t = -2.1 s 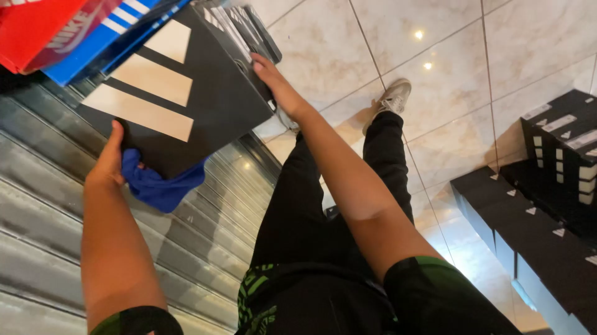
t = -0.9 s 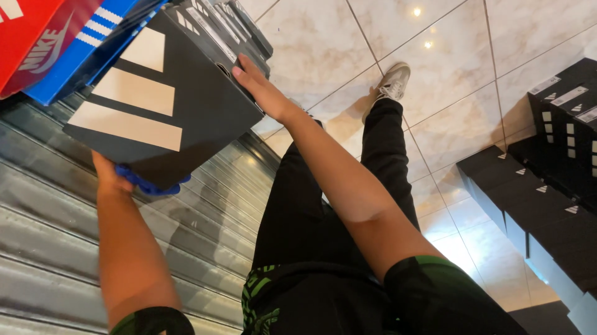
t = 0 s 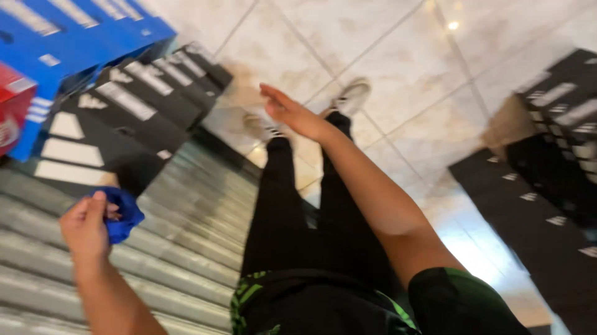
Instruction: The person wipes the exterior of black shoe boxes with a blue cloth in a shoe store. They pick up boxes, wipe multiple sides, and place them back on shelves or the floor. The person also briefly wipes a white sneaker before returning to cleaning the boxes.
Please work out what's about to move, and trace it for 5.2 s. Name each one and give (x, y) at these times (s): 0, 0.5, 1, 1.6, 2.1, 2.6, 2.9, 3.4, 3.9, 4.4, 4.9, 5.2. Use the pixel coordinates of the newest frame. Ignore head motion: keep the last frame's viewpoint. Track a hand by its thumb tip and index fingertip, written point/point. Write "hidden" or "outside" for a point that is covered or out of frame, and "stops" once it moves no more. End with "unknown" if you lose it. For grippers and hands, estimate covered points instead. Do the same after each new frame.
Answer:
blue cloth: (121, 214) outside outside outside outside outside (402, 59) (378, 136) (202, 212) (61, 141) outside (150, 108)
black shoe box with white stripes: hidden hidden outside outside outside outside outside (248, 23) (132, 178) (93, 190) (99, 179) (91, 177)
white plastic-wrapped sneaker: hidden hidden outside outside outside outside outside (290, 93) (196, 212) (126, 191) (128, 189) (123, 191)
left hand: (100, 194)/(111, 205) (418, 29)/(421, 41) outside outside outside outside outside (235, 90)/(219, 90) (187, 202)/(202, 197) (153, 185)/(142, 200) (111, 214)/(97, 244) (115, 219)/(98, 235)
right hand: (269, 109)/(262, 87) (374, 79)/(376, 55) outside outside outside (429, 11)/outside (418, 71)/(416, 11) (400, 129)/(361, 70) (174, 219)/(174, 156) (30, 140)/(41, 133) (118, 11)/(154, 23) (127, 125)/(129, 93)

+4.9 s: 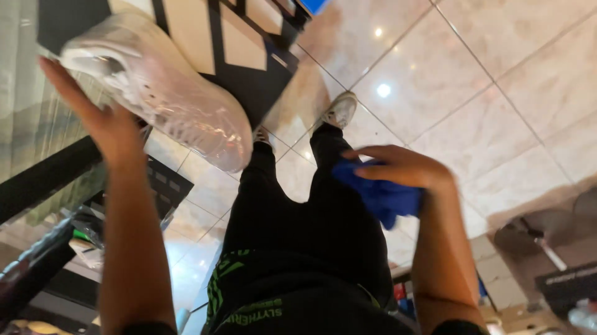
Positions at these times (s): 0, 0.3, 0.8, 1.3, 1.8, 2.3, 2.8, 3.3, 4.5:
blue cloth: (382, 194) (283, 148) (258, 142) (293, 210) (247, 264) (282, 295) (288, 296) (358, 256) (257, 166)
black shoe box with white stripes: (154, 42) (156, 37) (161, 17) (172, 12) stops
white plastic-wrapped sneaker: (163, 91) (157, 84) (155, 59) (165, 61) (140, 70) (162, 39) (124, 35) (141, 44) (38, 105)
left hand: (111, 74)/(41, 65) (78, 46)/(30, 26) (74, 29)/(31, 6) (190, 110)/(150, 45) (170, 97)/(127, 47) (135, 47)/(145, 20) (171, 39)/(153, 21) (190, 70)/(168, 18) (121, 138)/(129, 99)
right hand: (359, 173)/(345, 156) (267, 137)/(283, 103) (249, 122)/(271, 90) (298, 210)/(299, 188) (262, 272)/(266, 252) (296, 311)/(302, 294) (303, 312)/(308, 294) (383, 257)/(383, 237) (164, 128)/(191, 131)

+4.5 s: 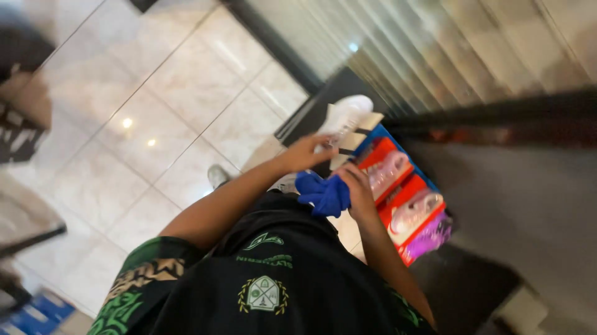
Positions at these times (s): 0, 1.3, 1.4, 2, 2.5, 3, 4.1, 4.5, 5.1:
blue cloth: (323, 194) outside outside outside outside outside outside outside outside
left hand: (336, 153)/(336, 144) outside outside outside outside outside outside outside outside
right hand: (338, 168)/(333, 173) outside outside outside outside outside outside outside outside

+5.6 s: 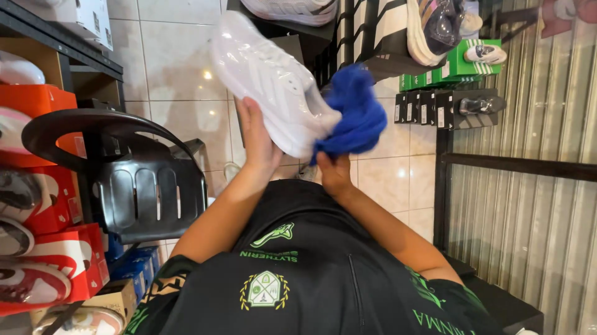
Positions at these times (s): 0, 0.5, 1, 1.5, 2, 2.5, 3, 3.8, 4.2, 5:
blue cloth: (353, 114) (353, 107) (385, 106) (427, 120) (454, 80) (422, 111) (349, 127) (277, 114) (283, 106) (261, 66)
white plastic-wrapped sneaker: (272, 86) (312, 101) (356, 75) (391, 21) outside outside stops
black shoe box with white stripes: (289, 51) (289, 51) (289, 51) (289, 51) (289, 51) (289, 51) (289, 51) (289, 51) (268, 70) (279, 72)
left hand: (245, 96)/(242, 81) (282, 101)/(284, 79) (345, 81)/(331, 57) (391, 1)/outside outside (324, 53)/(318, 45) (217, 137)/(215, 130) (251, 123)/(247, 116) (262, 119)/(252, 115) (269, 115)/(251, 112)
right hand: (320, 159)/(333, 127) (333, 135)/(337, 115) (372, 128)/(377, 119) (444, 116)/(424, 116) (475, 62)/(462, 56) (441, 109)/(433, 112) (361, 121)/(356, 117) (273, 142)/(275, 119) (277, 131)/(276, 110) (272, 85)/(266, 68)

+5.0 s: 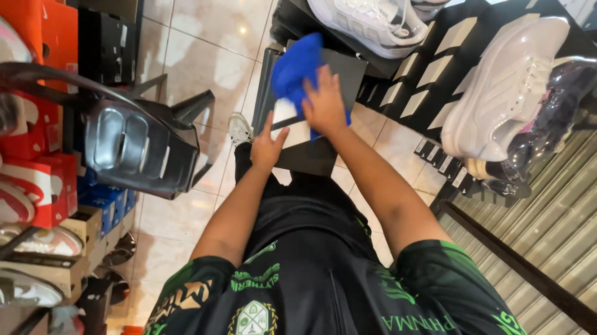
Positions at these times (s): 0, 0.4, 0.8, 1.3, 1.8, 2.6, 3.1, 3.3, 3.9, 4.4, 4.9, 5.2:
blue cloth: (300, 74) (309, 73) (301, 55) (330, 74) (316, 73) (333, 150) (272, 194) (270, 193) (286, 84) (250, 164) (353, 115) (327, 182)
black shoe box with white stripes: (312, 112) (297, 119) (300, 121) (302, 122) (307, 121) (304, 123) (312, 120) (314, 118) (315, 120) (294, 124) (311, 128) (319, 127)
left hand: (287, 129)/(270, 112) (269, 144)/(257, 129) (279, 143)/(261, 124) (282, 141)/(267, 124) (283, 140)/(268, 122) (280, 139)/(264, 123) (283, 135)/(268, 116) (278, 212)/(291, 179) (278, 60)/(295, 75) (262, 159)/(269, 138) (352, 107)/(356, 80) (347, 199)/(342, 183)
right hand: (303, 102)/(305, 78) (306, 69)/(308, 66) (301, 69)/(305, 56) (320, 95)/(329, 84) (317, 99)/(315, 81) (336, 142)/(333, 136) (284, 194)/(280, 197) (295, 177)/(284, 175) (307, 153)/(353, 139) (302, 160)/(327, 138) (344, 211)/(375, 173) (346, 209)/(373, 173)

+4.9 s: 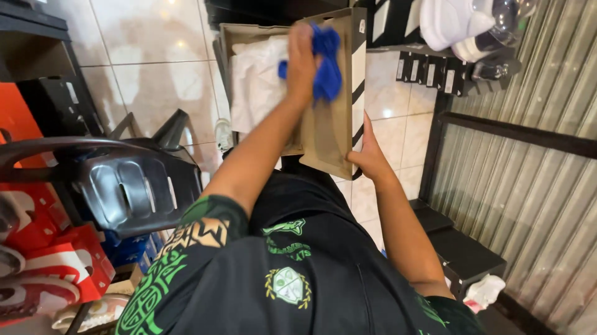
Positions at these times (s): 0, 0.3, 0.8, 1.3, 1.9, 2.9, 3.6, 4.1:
blue cloth: (322, 63) (327, 138) (331, 122) (176, 169) (230, 151) (233, 148) (228, 137) (256, 164)
white plastic-wrapped sneaker: (452, 20) (452, 20) (452, 20) (452, 20) (452, 20) (399, 21) (270, 85) (306, 121)
black shoe box with white stripes: (289, 93) (295, 89) (301, 90) (271, 95) (269, 91) (271, 90) (270, 95) (308, 133)
left hand: (318, 56)/(309, 27) (352, 144)/(341, 132) (338, 114)/(341, 107) (166, 115)/(196, 140) (244, 114)/(241, 112) (246, 116)/(238, 107) (254, 100)/(236, 85) (299, 142)/(277, 117)
right hand: (355, 156)/(366, 108) (355, 153)/(365, 109) (361, 155)/(374, 110) (271, 149)/(267, 120) (309, 117)/(315, 105) (374, 77)/(439, 42) (314, 83)/(335, 78) (323, 154)/(338, 141)

